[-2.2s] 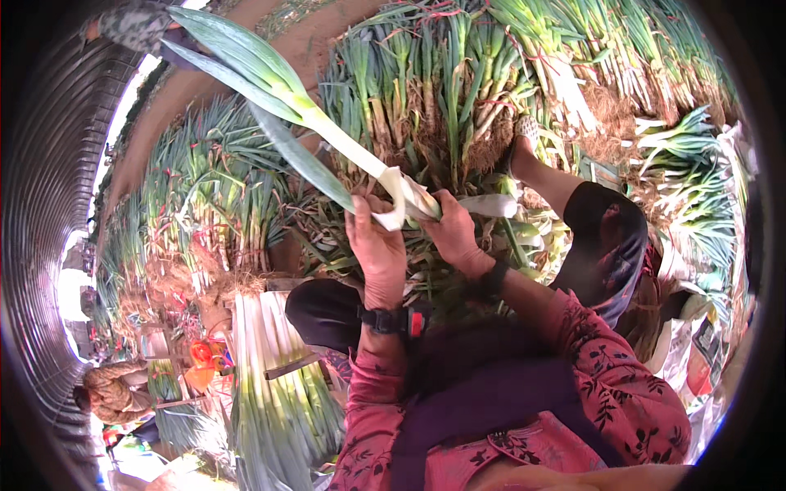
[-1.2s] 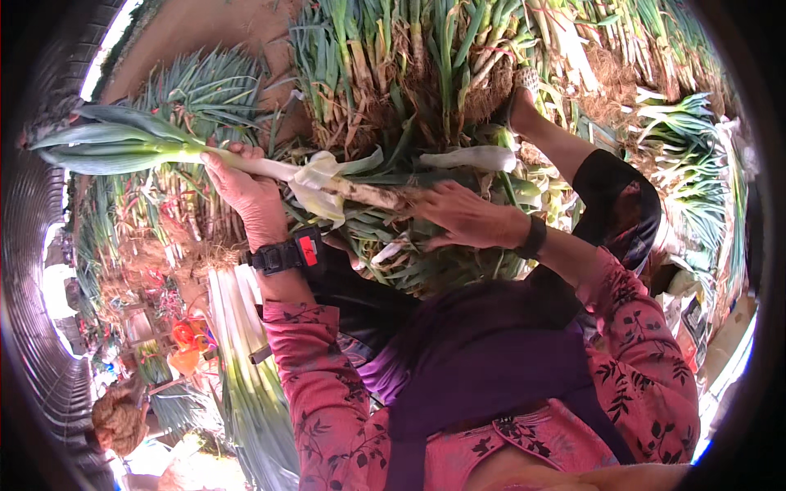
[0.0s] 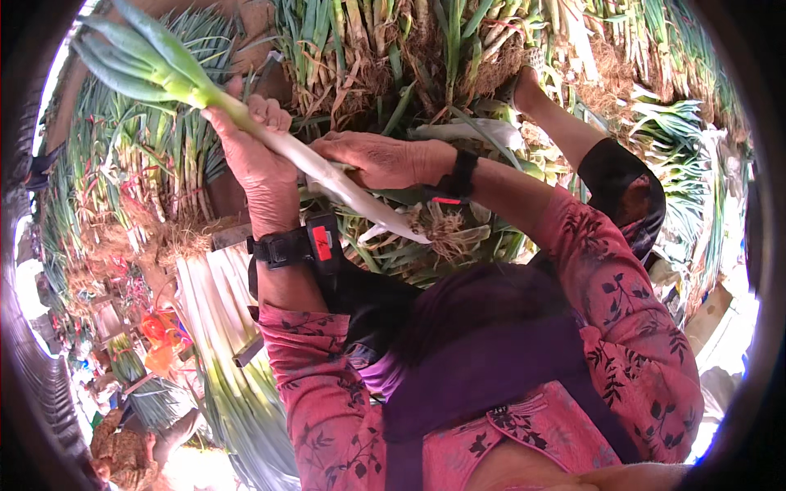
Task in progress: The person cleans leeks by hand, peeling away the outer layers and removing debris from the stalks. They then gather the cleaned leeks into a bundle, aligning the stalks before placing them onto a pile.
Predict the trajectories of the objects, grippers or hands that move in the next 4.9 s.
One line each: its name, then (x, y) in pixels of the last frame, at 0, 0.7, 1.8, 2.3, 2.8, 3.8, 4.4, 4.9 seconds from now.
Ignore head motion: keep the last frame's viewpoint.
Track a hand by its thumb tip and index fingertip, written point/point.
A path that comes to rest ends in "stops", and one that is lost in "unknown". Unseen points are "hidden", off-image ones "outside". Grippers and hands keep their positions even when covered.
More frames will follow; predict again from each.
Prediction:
long leek with green leaves: (255, 128) (227, 156) (333, 110) (297, 101) (327, 135) (181, 394) (201, 369) (210, 356)
outer leek leaf with pale sheath: hidden (403, 215) (388, 171) (529, 207) hidden hidden hidden hidden
left hand: (201, 112)/(242, 80) (156, 135)/(184, 106) (339, 78)/(336, 86) (300, 78)/(298, 90) (290, 98)/(307, 97) (195, 444)/(195, 426) (216, 390)/(198, 381) (217, 380)/(214, 373)
right hand: (334, 184)/(300, 161) (446, 240)/(428, 225) (402, 191)/(413, 184) (552, 185)/(555, 183) (433, 235)/(438, 227) (167, 296)/(160, 306) (179, 271)/(176, 275) (187, 280)/(187, 279)

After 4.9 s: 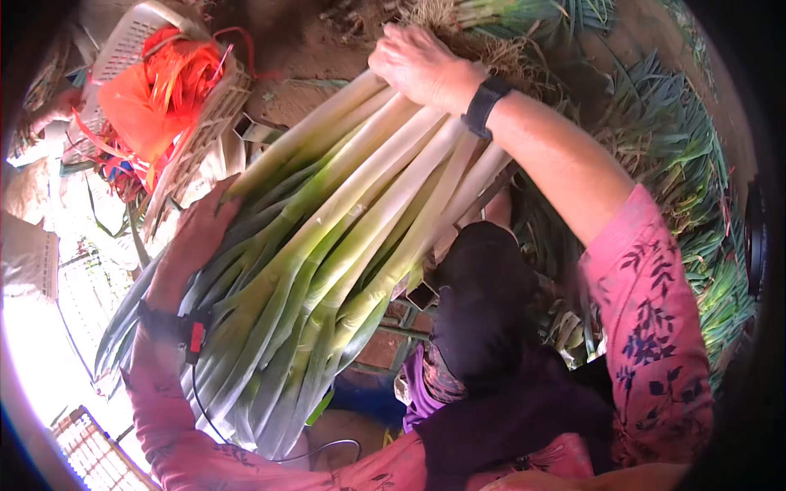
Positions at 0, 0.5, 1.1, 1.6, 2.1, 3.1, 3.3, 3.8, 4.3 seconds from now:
peeled leek with thick white stalk: hidden hidden hidden hidden hidden (445, 196) (369, 273) (332, 191) hidden
left hand: (233, 197)/(229, 176) (241, 190)/(240, 158) (238, 161)/(242, 174) (282, 199)/(251, 143) (272, 186)/(253, 136) (271, 184)/(253, 140) (270, 187)/(251, 141) (266, 193)/(245, 147) (295, 215)/(277, 166)
right hand: (386, 63)/(389, 64) (349, 178)/(331, 141) (292, 176)/(276, 147) (324, 135)/(303, 113) (400, 64)/(393, 50) (372, 291)/(368, 278) (301, 375)/(314, 367) (336, 215)/(337, 201) (314, 191)/(306, 173)

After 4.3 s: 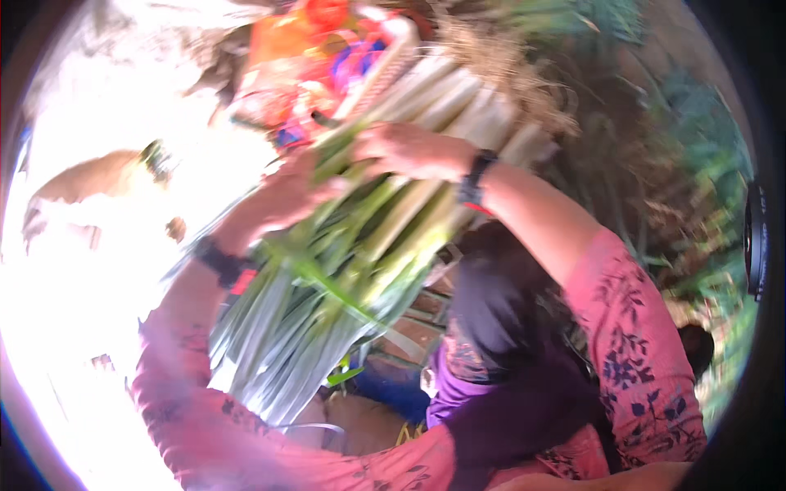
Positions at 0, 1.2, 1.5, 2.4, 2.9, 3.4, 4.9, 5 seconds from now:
left hand: (351, 187)/(338, 152) (208, 389)/(203, 385) (270, 336)/(266, 320) (453, 243)/(439, 228) (466, 243)/(457, 229) (514, 288)/(511, 271) (299, 426)/(287, 412) (446, 435)/(453, 417)
right hand: (368, 174)/(362, 160) (626, 268)/(624, 251) (608, 308)/(605, 291) (590, 339)/(586, 325) (592, 329)/(588, 315) (603, 314)/(601, 301) (611, 319)/(611, 306) (608, 321)/(608, 308)

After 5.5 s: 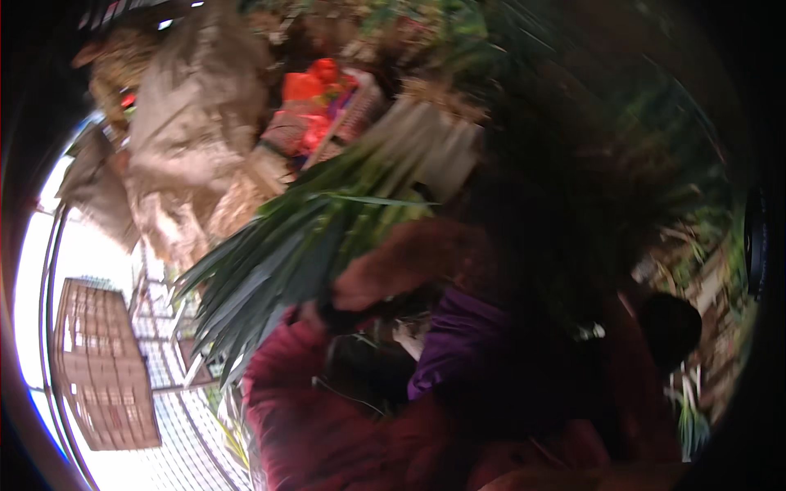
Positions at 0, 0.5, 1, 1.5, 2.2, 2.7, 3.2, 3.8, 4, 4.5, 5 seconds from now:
white plastic basket with orange bags and twine: (319, 117) (319, 117) (319, 117) (319, 117) (319, 117) (356, 105) (343, 107) (358, 90) (366, 81) (366, 81) (342, 106)
left hand: (443, 260)/(451, 227) (351, 172)/(349, 164) (253, 230)/(247, 235) (355, 196)/(346, 166) (303, 154)/(305, 154) (352, 118)/(348, 104) (342, 98)/(340, 99) (436, 117)/(431, 114) (376, 110)/(369, 112) (285, 164)/(276, 175) (272, 176)/(268, 193)
right hand: (574, 271)/(572, 263) (553, 185)/(551, 179) (403, 150)/(398, 144) (402, 148)/(394, 141) (413, 155)/(402, 139) (404, 145)/(398, 131) (399, 153)/(391, 139) (459, 129)/(452, 121) (481, 151)/(477, 139) (480, 80)/(484, 88) (373, 79)/(384, 76)

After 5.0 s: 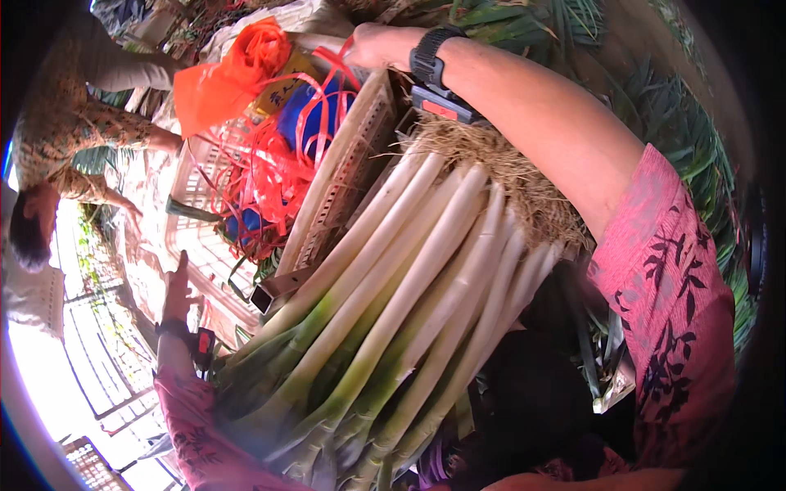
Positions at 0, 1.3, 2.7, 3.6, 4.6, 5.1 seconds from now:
white plastic basket with orange bags and twine: (280, 166) (498, 10) (659, 146) stops
thin white strip of leek skin: hidden hidden hidden (494, 376) (565, 471) hidden
left hand: (181, 255)/(184, 268) (132, 35)/(142, 50) outside (441, 411)/(459, 409) (437, 426)/(436, 404) (383, 363)/(380, 336)

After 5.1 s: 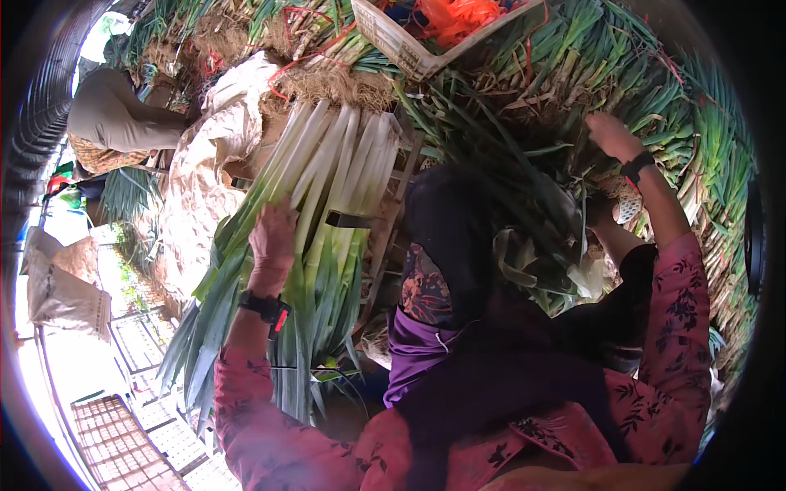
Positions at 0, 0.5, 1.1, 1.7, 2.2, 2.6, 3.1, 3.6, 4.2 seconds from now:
left hand: (291, 212)/(284, 193) (287, 211)/(283, 203) (209, 312)/(216, 331) (311, 177)/(290, 164) (296, 186)/(286, 162) (279, 191)/(273, 169) (560, 114)/(561, 99) (567, 172)/(575, 154) (554, 174)/(562, 150)
right hand: (586, 130)/(587, 123) (533, 207)/(523, 197) (546, 223)/(536, 211) (521, 264)/(514, 252) (520, 260)/(519, 258) (513, 255)/(510, 248) (483, 297)/(482, 295) (566, 126)/(560, 132) (566, 94)/(573, 110)

